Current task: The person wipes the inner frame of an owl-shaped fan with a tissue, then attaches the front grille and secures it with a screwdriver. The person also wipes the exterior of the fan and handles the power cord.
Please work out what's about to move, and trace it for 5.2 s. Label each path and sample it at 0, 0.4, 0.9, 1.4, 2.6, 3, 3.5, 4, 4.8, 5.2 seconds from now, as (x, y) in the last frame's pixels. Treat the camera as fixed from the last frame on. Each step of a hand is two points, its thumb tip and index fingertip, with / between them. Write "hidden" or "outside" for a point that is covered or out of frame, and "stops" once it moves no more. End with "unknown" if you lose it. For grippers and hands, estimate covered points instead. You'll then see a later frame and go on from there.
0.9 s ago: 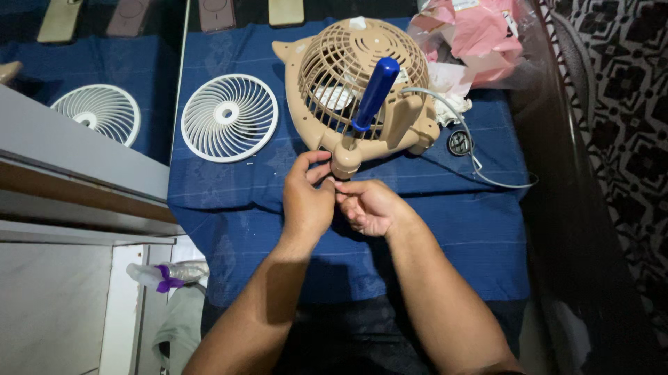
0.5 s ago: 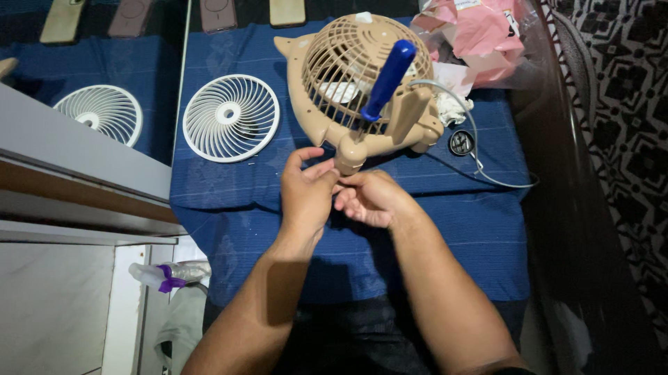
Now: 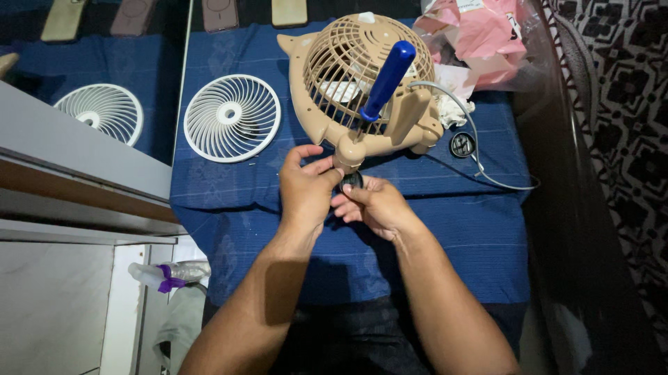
beige owl-shaped fan: (364, 83) (363, 78) (362, 79) (365, 79) (359, 89) (352, 91) (347, 92) (343, 91) stops
blue-handled screwdriver: (384, 86) (384, 86) (384, 86) (384, 86) (384, 86) (326, 110) (287, 136) (268, 141) (278, 137) (289, 130)
left hand: (340, 170)/(321, 147) (338, 168)/(323, 143) (334, 168)/(320, 146) (341, 168)/(327, 150) (346, 179)/(329, 155) (336, 184)/(319, 156) (334, 177)/(303, 154) (331, 170)/(311, 155) (326, 159)/(311, 153) (319, 161)/(307, 149)
right hand: (344, 184)/(339, 183) (347, 180)/(343, 176) (341, 171)/(334, 169) (345, 168)/(342, 158) (366, 167)/(363, 160) (344, 122)/(338, 79) (331, 147)/(306, 120) (308, 142)/(296, 119) (315, 131)/(302, 113) (320, 130)/(308, 112)

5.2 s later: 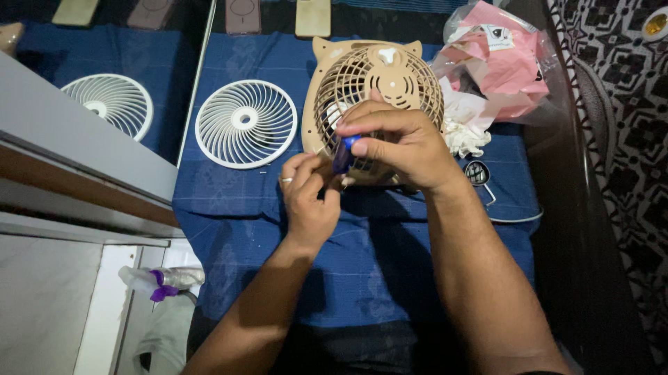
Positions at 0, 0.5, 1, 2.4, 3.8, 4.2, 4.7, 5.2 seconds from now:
left hand: (341, 178)/(331, 165) (351, 162)/(339, 133) (354, 166)/(331, 120) (356, 167)/(320, 100) (356, 172)/(320, 96) (340, 166)/(315, 98) (348, 166)/(322, 108) (353, 165)/(306, 108)

